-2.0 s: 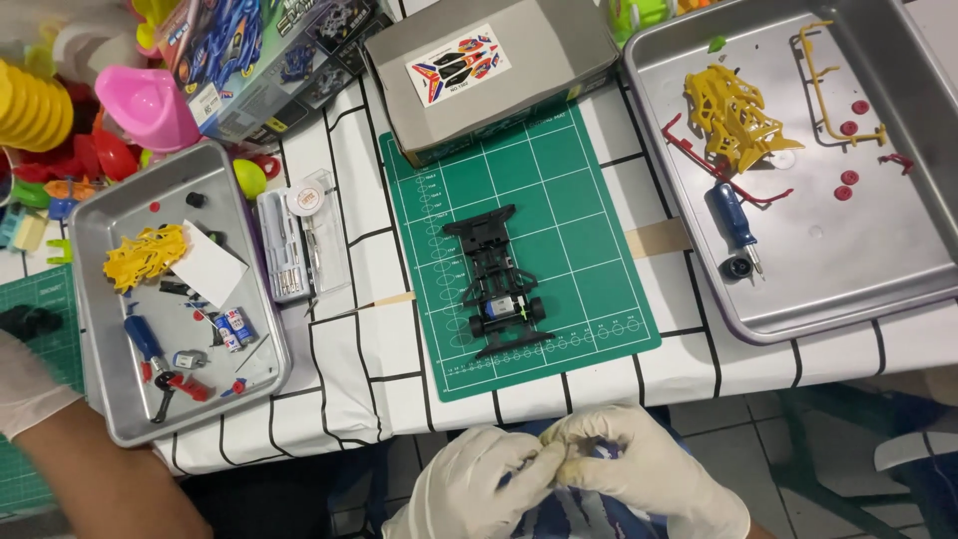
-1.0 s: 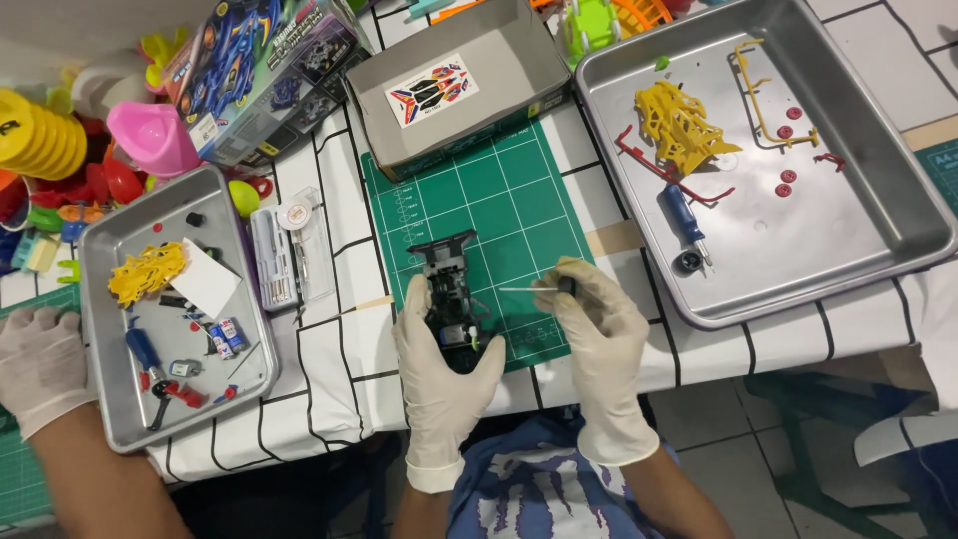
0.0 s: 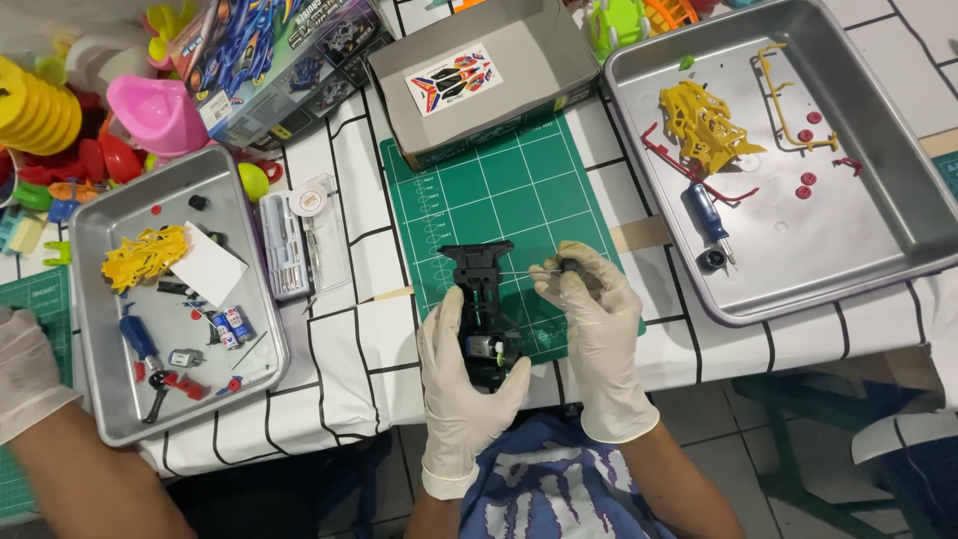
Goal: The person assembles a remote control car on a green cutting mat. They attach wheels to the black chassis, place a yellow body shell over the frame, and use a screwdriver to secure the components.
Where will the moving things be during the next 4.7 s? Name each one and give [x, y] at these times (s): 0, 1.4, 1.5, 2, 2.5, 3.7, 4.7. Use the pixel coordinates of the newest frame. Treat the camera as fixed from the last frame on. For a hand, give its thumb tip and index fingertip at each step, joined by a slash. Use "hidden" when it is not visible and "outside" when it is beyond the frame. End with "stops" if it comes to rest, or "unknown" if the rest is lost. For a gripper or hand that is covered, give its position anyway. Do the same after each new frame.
black car chassis: [484, 311] [509, 316] [504, 310] [507, 291] [519, 314] [528, 323] [531, 318]
black wheel with metal axle: [569, 265] [544, 279] [540, 291] [527, 313] [539, 340] hidden hidden
black wheel: [711, 260] [711, 260] [711, 260] [711, 260] [714, 260] [543, 275] [549, 273]
left hand: [522, 358]/[455, 290] [557, 399]/[466, 286] [549, 367]/[458, 278] [527, 323]/[500, 264] [544, 359]/[518, 268] [551, 353]/[527, 289] [546, 350]/[523, 286]
right hand: [561, 272]/[561, 252] [549, 293]/[555, 273] [543, 306]/[553, 276] [618, 348]/[599, 324] [724, 262]/[711, 239] [547, 285]/[534, 261] [554, 278]/[546, 261]

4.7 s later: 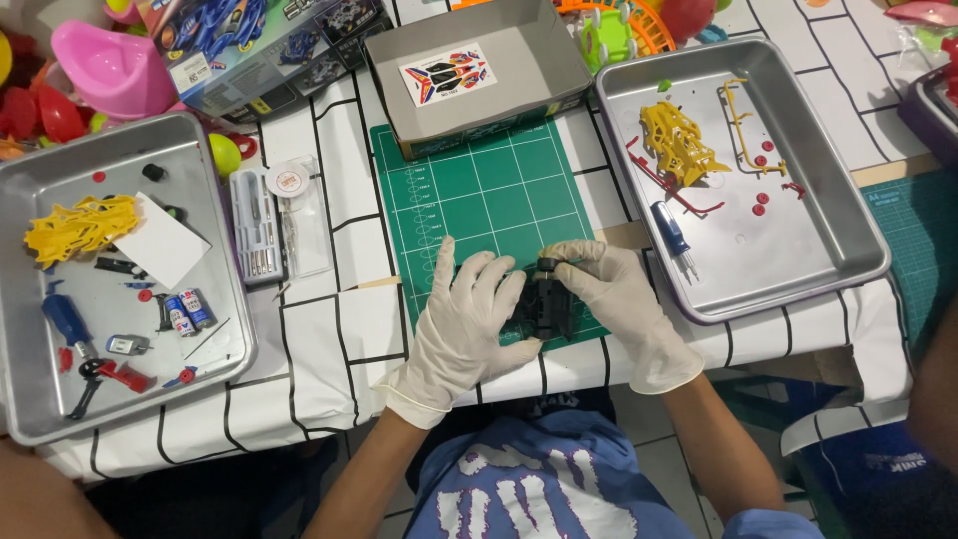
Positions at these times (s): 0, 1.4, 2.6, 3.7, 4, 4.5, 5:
black car chassis: [530, 307] [529, 306] [527, 307] [524, 299] [524, 300] [499, 294] [511, 249]
black wheel with metal axle: hidden hidden hidden hidden hidden [542, 317] [468, 234]
black wheel: [546, 265] [540, 264] [541, 268] hidden hidden [534, 262] [510, 205]
left hand: [539, 340]/[523, 276] [552, 350]/[524, 281] [549, 342]/[521, 281] [521, 325]/[516, 276] [530, 334]/[515, 265] [467, 344]/[449, 262] [584, 381]/[520, 302]
right hand: [552, 270]/[544, 254] [545, 274]/[538, 257] [550, 276]/[540, 257] [532, 345]/[530, 267] [532, 349]/[530, 259] [677, 342]/[675, 291] [724, 202]/[759, 172]

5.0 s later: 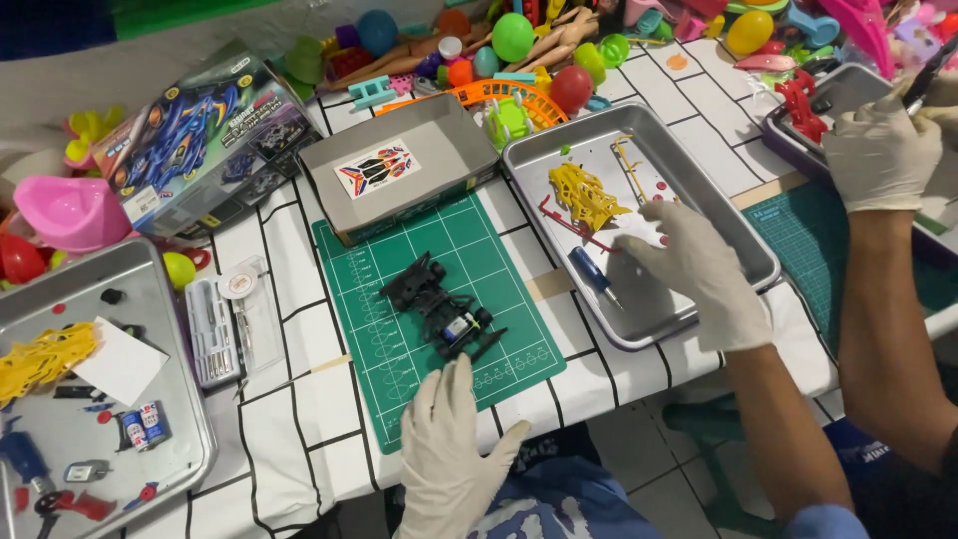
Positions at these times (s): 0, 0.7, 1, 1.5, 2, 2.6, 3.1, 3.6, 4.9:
black car chassis: [442, 308] [442, 308] [450, 321] [455, 334] [438, 342] [427, 343] [433, 341] [442, 341] [476, 338]
black wheel with metal axle: [400, 301] [400, 301] [405, 325] [414, 357] [413, 358] [404, 361] [410, 359] hidden hidden
black wheel: [434, 271] [434, 271] [434, 282] [423, 304] [417, 308] [409, 309] [414, 308] [425, 306] hidden
yellow car body shell: [585, 196] [656, 191] [671, 199] [688, 179] [472, 325] [465, 327] [468, 331] [462, 333] [472, 367]
left hand: [527, 421]/[457, 357] [393, 339]/[364, 284] [397, 337]/[382, 306] [399, 368]/[387, 349] [396, 362]/[393, 353] [393, 366]/[391, 354] [395, 365]/[392, 349] [421, 359]/[391, 330] [483, 406]/[441, 309]
right hand: [616, 239]/[643, 210] [690, 196]/[684, 205] [708, 217]/[677, 224] [731, 195]/[715, 190] [516, 346]/[487, 314] [497, 349]/[473, 324] [502, 375]/[471, 324] [500, 383]/[474, 327] [461, 381]/[473, 323]

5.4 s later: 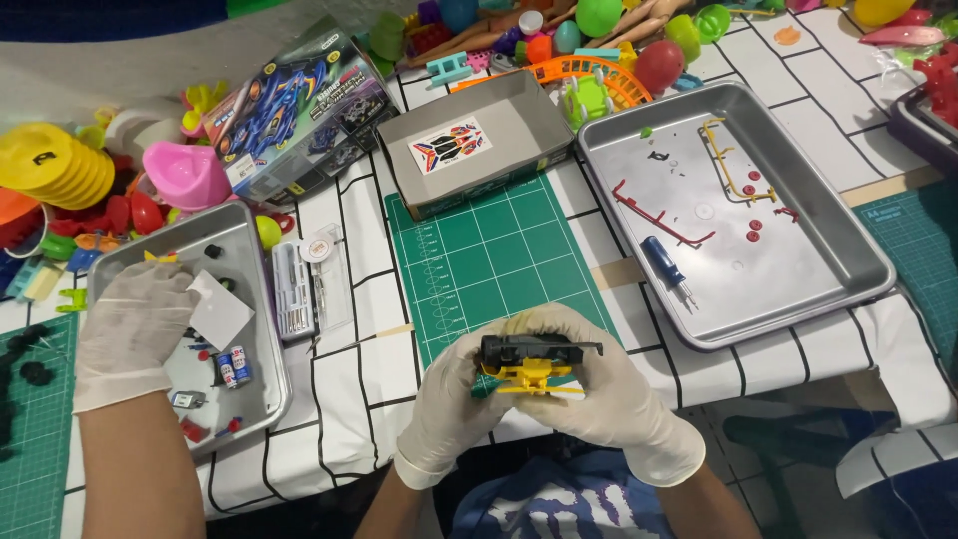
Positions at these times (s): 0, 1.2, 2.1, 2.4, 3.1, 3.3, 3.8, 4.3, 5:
black car chassis: [531, 353] [541, 381] [548, 378] [506, 361] [492, 350] [492, 348] [503, 342] [513, 342] [517, 379]
yellow car body shell: [531, 379] [540, 411] [545, 403] [514, 387] [503, 371] [504, 368] [518, 365] [522, 370] [541, 405]
small black body clip: [657, 156] [657, 156] [657, 156] [657, 156] [661, 154] [666, 140] [530, 343] hidden hidden
left hand: [527, 384]/[504, 329] [528, 402]/[526, 346] [547, 390]/[533, 353] [512, 374]/[508, 346] [492, 372]/[482, 346] [490, 372]/[482, 346] [503, 369]/[480, 339] [512, 365]/[486, 340] [504, 374]/[505, 370]
right hand: [513, 396]/[514, 335] [526, 415]/[529, 373] [539, 397]/[544, 369] [604, 424]/[597, 270] [679, 155]/[664, 165] [674, 144]/[660, 150] [534, 350]/[530, 339] [559, 351]/[525, 338] [542, 385]/[528, 360]

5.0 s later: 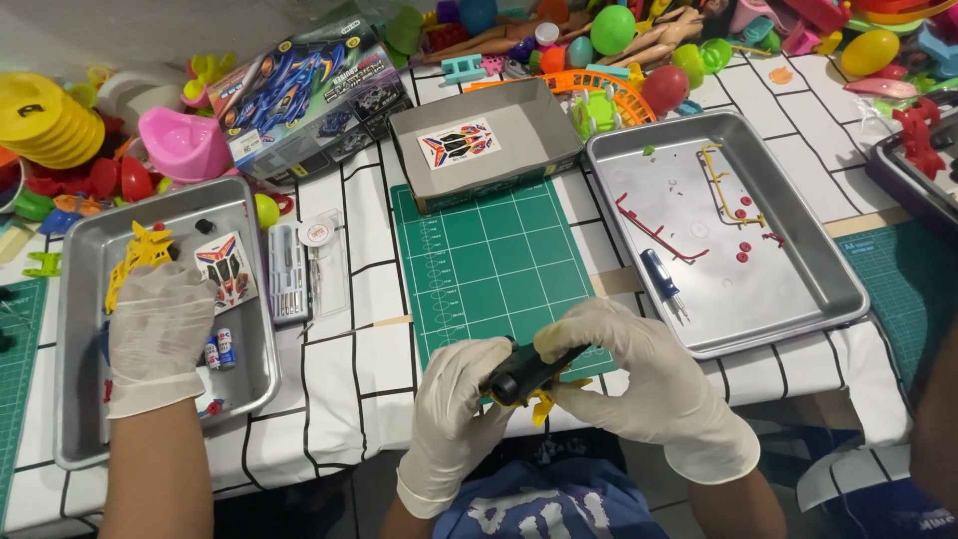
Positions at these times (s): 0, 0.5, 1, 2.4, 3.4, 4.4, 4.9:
black car chassis: [527, 371] [523, 380] [491, 322] [476, 315] [532, 301] stops
yellow car body shell: [549, 398] [545, 407] [487, 331] [475, 309] [532, 292] stops
small red roller: [741, 256] [741, 256] [741, 256] [741, 256] [747, 245] [591, 332] [587, 330]
left hand: [513, 367]/[515, 362] [512, 371]/[509, 358] [511, 345]/[481, 306] [462, 377]/[415, 287] [535, 384]/[510, 333] [519, 375]/[493, 332] [528, 381]/[511, 340]
right hand: [552, 379]/[545, 351] [541, 397]/[533, 368] [576, 299]/[583, 246] [683, 320]/[692, 292] [760, 255]/[741, 247] [589, 344]/[593, 328] [588, 341]/[593, 327]

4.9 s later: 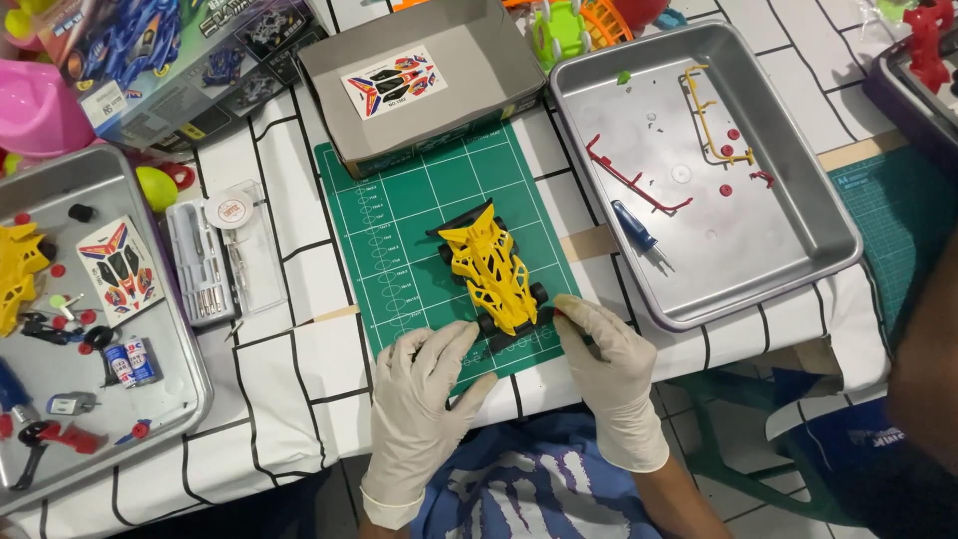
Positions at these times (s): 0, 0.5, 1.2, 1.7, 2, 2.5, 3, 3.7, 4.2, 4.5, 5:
left hand: [492, 372]/[470, 327] [494, 375]/[475, 325] [493, 374]/[473, 325] [493, 376]/[474, 326] [492, 378]/[472, 328] [488, 371]/[466, 326] [481, 372]/[460, 326] [474, 372]/[454, 327] [479, 368]/[453, 322] [531, 369]/[436, 289] [519, 370]/[443, 293]
right hand: [557, 319]/[563, 304] [560, 314]/[561, 290] [555, 314]/[572, 280] [564, 320]/[574, 284] [557, 323]/[580, 279] [740, 207]/[751, 165] [685, 112]/[655, 113] [807, 118]/[808, 82] [736, 192]/[746, 144] [574, 316]/[577, 281] [559, 315]/[561, 283]

